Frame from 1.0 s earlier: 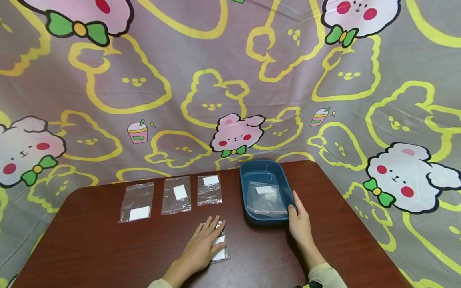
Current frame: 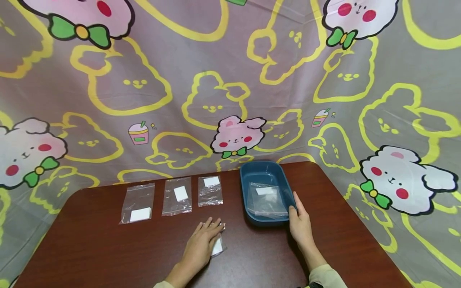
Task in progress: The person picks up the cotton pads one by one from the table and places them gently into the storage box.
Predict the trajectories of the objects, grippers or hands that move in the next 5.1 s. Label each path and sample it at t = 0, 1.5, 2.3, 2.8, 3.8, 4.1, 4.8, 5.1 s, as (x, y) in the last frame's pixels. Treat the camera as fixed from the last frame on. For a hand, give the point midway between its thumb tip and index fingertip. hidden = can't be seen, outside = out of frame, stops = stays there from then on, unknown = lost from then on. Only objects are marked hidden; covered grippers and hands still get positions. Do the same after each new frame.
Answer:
small clear bag with white cotton pad: (218, 242) (198, 215) (188, 201) (188, 200) (197, 197) (200, 197) (206, 195) (210, 193)
left hand: (222, 231) (201, 202) (191, 187) (191, 186) (199, 184) (203, 184) (209, 182) (212, 180)

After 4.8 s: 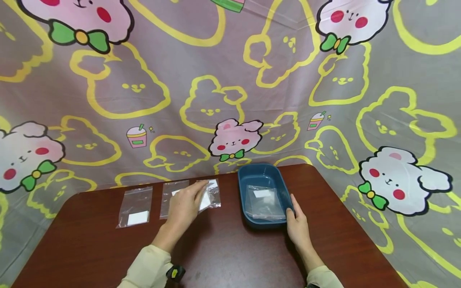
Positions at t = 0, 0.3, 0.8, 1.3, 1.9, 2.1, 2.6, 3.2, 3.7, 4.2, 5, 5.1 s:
small clear bag with white cotton pad: (205, 198) (208, 196) (216, 195) (222, 194) (229, 193) (232, 193) (243, 193) (256, 190) (265, 190) (268, 188) (261, 201) (261, 201)
left hand: (207, 184) (210, 183) (218, 181) (224, 181) (230, 180) (235, 180) (246, 180) (260, 178) (269, 177) (273, 175) (267, 176) (264, 175)

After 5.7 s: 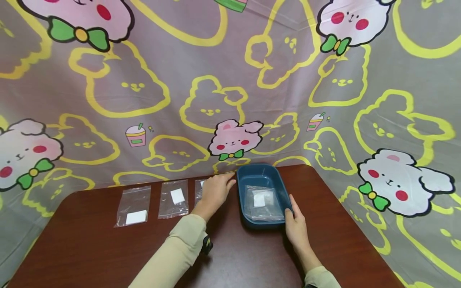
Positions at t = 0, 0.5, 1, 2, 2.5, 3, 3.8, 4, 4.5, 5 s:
large clear bag with white cotton pad: (133, 206) (133, 206) (133, 206) (133, 206) (133, 206) (133, 206) (133, 204) (133, 203) (133, 202) (131, 197)
left hand: (235, 177) (200, 180) (172, 184) (146, 198) (146, 201) stops

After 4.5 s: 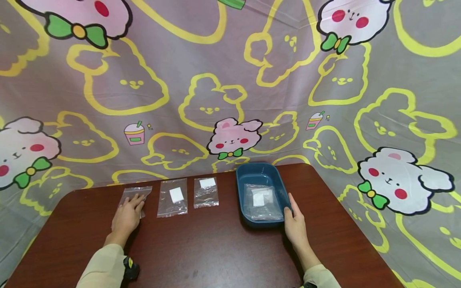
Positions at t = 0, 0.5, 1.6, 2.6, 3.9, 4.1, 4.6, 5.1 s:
large clear bag with white cotton pad: (133, 201) (129, 196) (124, 187) (132, 184) (144, 182) (146, 183) (154, 182) (161, 181)
left hand: (142, 200) (136, 193) (129, 181) (138, 179) (152, 177) (154, 177) (160, 177) (167, 176)

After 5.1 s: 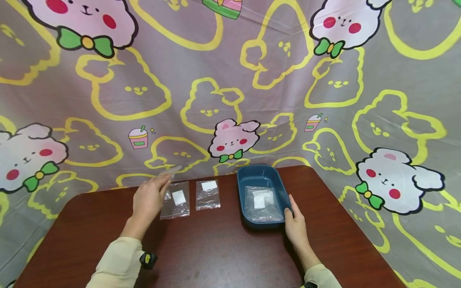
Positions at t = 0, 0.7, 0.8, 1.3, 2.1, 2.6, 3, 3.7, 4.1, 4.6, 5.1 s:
large clear bag with white cotton pad: (164, 182) (171, 181) (172, 181) (179, 179) (186, 179) (191, 177) (197, 177) (208, 175) (217, 175) (227, 176) (240, 176)
left hand: (169, 178) (178, 177) (179, 176) (184, 176) (192, 175) (198, 174) (203, 174) (213, 173) (221, 174) (232, 175) (245, 176)

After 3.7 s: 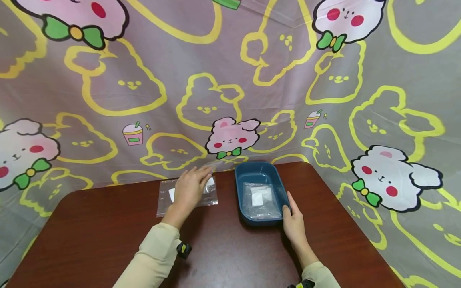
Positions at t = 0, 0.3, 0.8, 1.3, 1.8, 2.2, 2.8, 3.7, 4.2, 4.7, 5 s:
large clear bag with white cotton pad: (205, 174) (215, 173) (225, 175) (238, 175) (251, 175) (259, 176) (269, 178) (259, 189) stops
left hand: (211, 172) (218, 172) (230, 173) (243, 174) (257, 174) (266, 174) (275, 175) (261, 178) (237, 176) (204, 180) (191, 182)

